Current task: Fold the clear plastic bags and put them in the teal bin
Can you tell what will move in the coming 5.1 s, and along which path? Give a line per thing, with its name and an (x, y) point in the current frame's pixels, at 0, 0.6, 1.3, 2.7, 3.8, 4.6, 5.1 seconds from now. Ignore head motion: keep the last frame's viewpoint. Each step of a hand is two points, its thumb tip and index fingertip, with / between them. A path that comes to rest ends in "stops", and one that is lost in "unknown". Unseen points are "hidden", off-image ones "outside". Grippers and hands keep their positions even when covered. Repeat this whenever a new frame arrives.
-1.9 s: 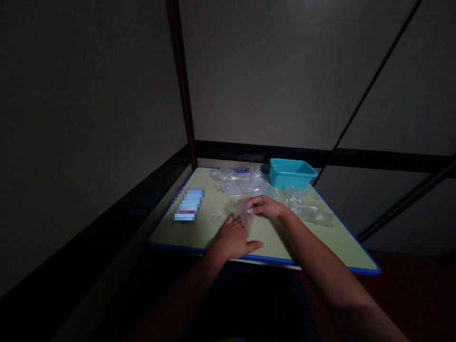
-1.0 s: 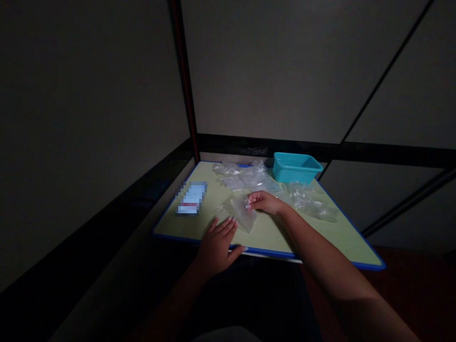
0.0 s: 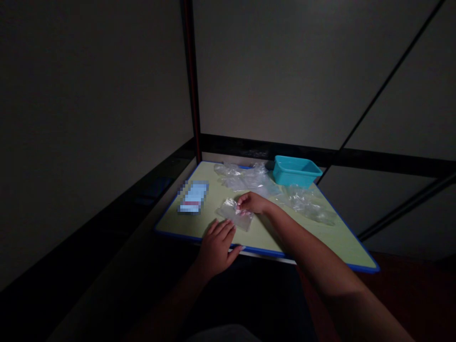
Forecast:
left hand: (241, 245)/(239, 229) (239, 245)/(238, 223) (243, 239)/(238, 220) (242, 226)/(232, 206) (230, 227)/(233, 208) (235, 231)/(231, 206) (232, 218)/(232, 206)
right hand: (234, 211)/(239, 208) (235, 210)/(236, 208) (233, 211)/(235, 209) (235, 206)/(237, 202) (214, 216)/(227, 203) (235, 227)/(240, 210) (242, 230)/(247, 212)

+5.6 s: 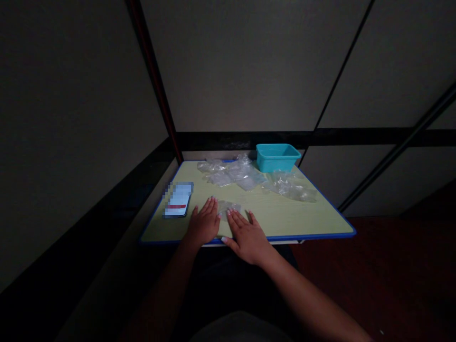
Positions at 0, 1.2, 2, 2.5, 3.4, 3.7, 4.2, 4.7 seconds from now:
folded clear plastic bag: (225, 210) (236, 208) (227, 208) (233, 208) (230, 202) (230, 202) (226, 200) (241, 202)
left hand: (217, 216)/(218, 202) (227, 220)/(226, 203) (221, 217)/(227, 206) (222, 218)/(227, 206) (262, 216)/(254, 195) (261, 210)/(251, 194) (256, 208)/(247, 197) (245, 207)/(238, 197)
right hand: (221, 238)/(227, 213) (257, 220)/(252, 209) (225, 210)/(229, 198) (239, 209)/(245, 196) (244, 218)/(244, 197) (243, 218)/(243, 197) (241, 216)/(244, 197) (237, 218)/(247, 195)

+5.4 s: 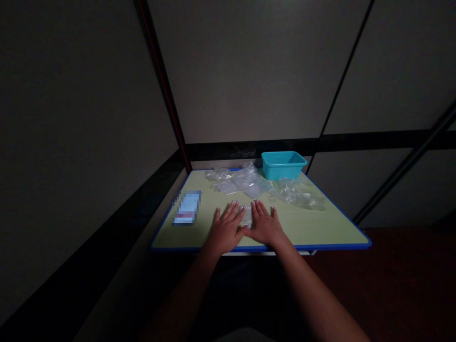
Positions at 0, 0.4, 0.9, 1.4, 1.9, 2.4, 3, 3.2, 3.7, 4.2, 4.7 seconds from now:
folded clear plastic bag: (247, 214) (245, 212) (251, 214) (249, 214) (249, 214) (248, 213) (250, 211) (253, 209) (272, 203) stops
left hand: (246, 227)/(246, 209) (249, 228)/(248, 213) (249, 232)/(253, 219) (252, 234)/(255, 222) unknown
right hand: (243, 227)/(253, 204) (245, 228)/(251, 202) (277, 197)/(273, 201) (267, 205)/(262, 209) (260, 208)/(262, 210) (257, 208)/(259, 208) (259, 204)/(260, 208) (266, 202)/(266, 205) (286, 196)/(288, 201) (288, 200)/(286, 203) (287, 201)/(284, 202)

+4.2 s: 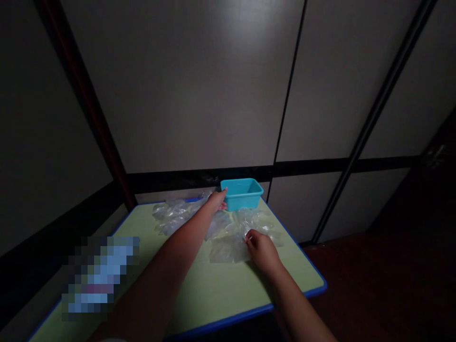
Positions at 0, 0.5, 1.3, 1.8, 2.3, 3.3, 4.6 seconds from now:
folded clear plastic bag: (229, 249) (229, 250) (241, 251) (241, 219) (182, 255) (165, 227) (181, 263)
teal plastic bin: hidden hidden (180, 241) (191, 265) (188, 269) (182, 269) (184, 263)
right hand: (247, 239)/(245, 243) (246, 240)/(243, 242) (254, 240)/(255, 243) (256, 212)/(262, 213) (191, 237)/(203, 236) (181, 235)/(187, 232) (192, 244)/(190, 246)

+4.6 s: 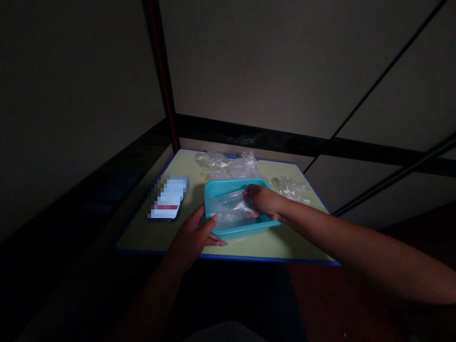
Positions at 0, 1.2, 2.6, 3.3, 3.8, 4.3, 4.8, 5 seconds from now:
folded clear plastic bag: (232, 207) (231, 221) (237, 230) (236, 225) (236, 223) (236, 223) (236, 223) hidden
teal plastic bin: (241, 208) (245, 211) (247, 214) (246, 213) (248, 214) (270, 175) (289, 153) (287, 159)
left hand: (218, 216)/(215, 205) (222, 226)/(216, 207) (222, 228)/(215, 209) (223, 225)/(216, 208) (220, 225)/(213, 209) (225, 214)/(217, 196) (220, 215)/(218, 203) (220, 214)/(219, 203)
right hand: (244, 195)/(244, 196) (256, 216)/(246, 217) (242, 228)/(220, 240) (239, 212)/(229, 217) (279, 208)/(281, 196) (301, 176)/(296, 181) (308, 158)/(305, 163) (303, 161)/(302, 166)

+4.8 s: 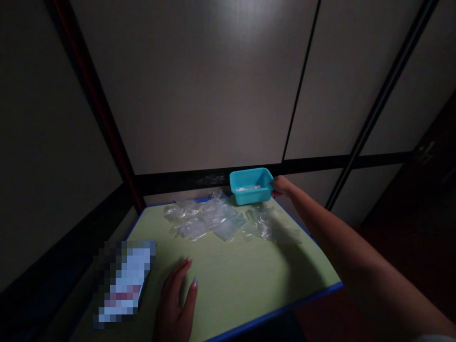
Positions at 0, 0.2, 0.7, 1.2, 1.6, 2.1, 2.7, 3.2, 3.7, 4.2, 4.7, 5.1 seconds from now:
crumpled clear plastic bag: (262, 223) (262, 223) (262, 223) (277, 228) (280, 234) (228, 243) (202, 293) (209, 324) (225, 312) (212, 320) (217, 327) (230, 318)
left hand: (194, 282)/(191, 265) (195, 279)/(194, 264) (206, 262)/(202, 244) (203, 239)/(199, 224) (203, 235)/(200, 223) (202, 229)/(209, 223) (220, 243)/(212, 250) (210, 243)/(211, 238) (227, 288)/(223, 244) (224, 276)/(217, 237) (221, 277)/(212, 238) (222, 262)/(215, 232)
right hand: (269, 185)/(269, 189) (267, 188)/(268, 192) (277, 188)/(279, 196) (267, 210)/(266, 210) (273, 193)/(268, 194) (242, 223)/(239, 218) (228, 233)/(225, 223) (227, 241)/(228, 237) (233, 229)/(230, 224) (231, 278)/(234, 244) (242, 271)/(245, 244) (235, 275)/(244, 243)

